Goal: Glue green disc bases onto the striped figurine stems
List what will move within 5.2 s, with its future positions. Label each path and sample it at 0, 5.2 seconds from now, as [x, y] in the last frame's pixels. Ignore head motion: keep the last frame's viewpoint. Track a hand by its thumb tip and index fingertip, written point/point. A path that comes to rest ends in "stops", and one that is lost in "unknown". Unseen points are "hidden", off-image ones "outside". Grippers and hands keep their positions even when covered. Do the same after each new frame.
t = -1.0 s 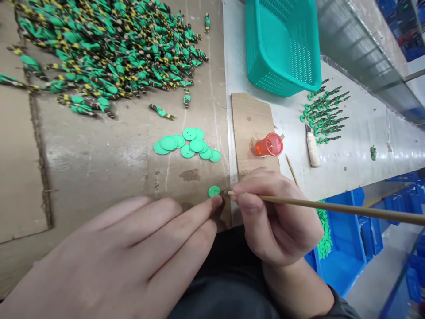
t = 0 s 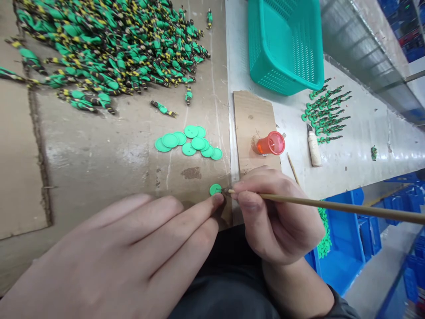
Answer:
wooden glue applicator stick: [332, 206] [318, 249]
right hand: [242, 187]/[229, 198] [287, 203]/[298, 168]

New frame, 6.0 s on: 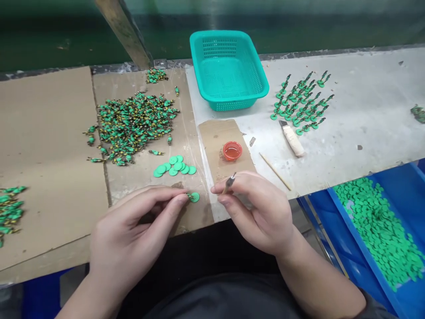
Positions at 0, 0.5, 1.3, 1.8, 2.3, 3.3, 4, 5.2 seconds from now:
wooden glue applicator stick: [227, 185] [231, 183] [231, 181] [229, 189] [182, 152] [190, 162] [172, 189] [259, 181]
green striped figurine: [189, 196] [190, 195] [189, 196] [192, 197] [191, 198] [193, 198] hidden [163, 251]
green disc base: [194, 197] [194, 197] [194, 197] [194, 197] [194, 197] hidden hidden [178, 258]
left hand: [183, 198]/[187, 197] [183, 197]/[186, 194] [182, 197]/[185, 195] [185, 206]/[191, 201] [184, 204]/[187, 198] [185, 201]/[191, 196] [183, 202]/[187, 201] [158, 241]/[158, 242]
right hand: [217, 200]/[215, 198] [220, 199]/[219, 196] [220, 199]/[220, 195] [223, 202]/[221, 202] [192, 185]/[184, 194] [200, 189]/[185, 196] [194, 201]/[186, 214] [239, 191]/[245, 198]

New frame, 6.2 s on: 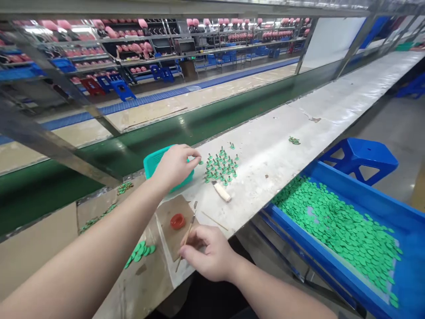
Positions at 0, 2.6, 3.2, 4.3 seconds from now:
wooden glue applicator stick: [187, 235] [159, 249] [168, 271] [173, 243]
green striped figurine: hidden hidden outside [104, 314]
green disc base: hidden [128, 273] [122, 299] [122, 299]
right hand: [176, 254]/[180, 252] [152, 260]/[147, 266] [161, 279]/[155, 296] [164, 245]/[157, 247]

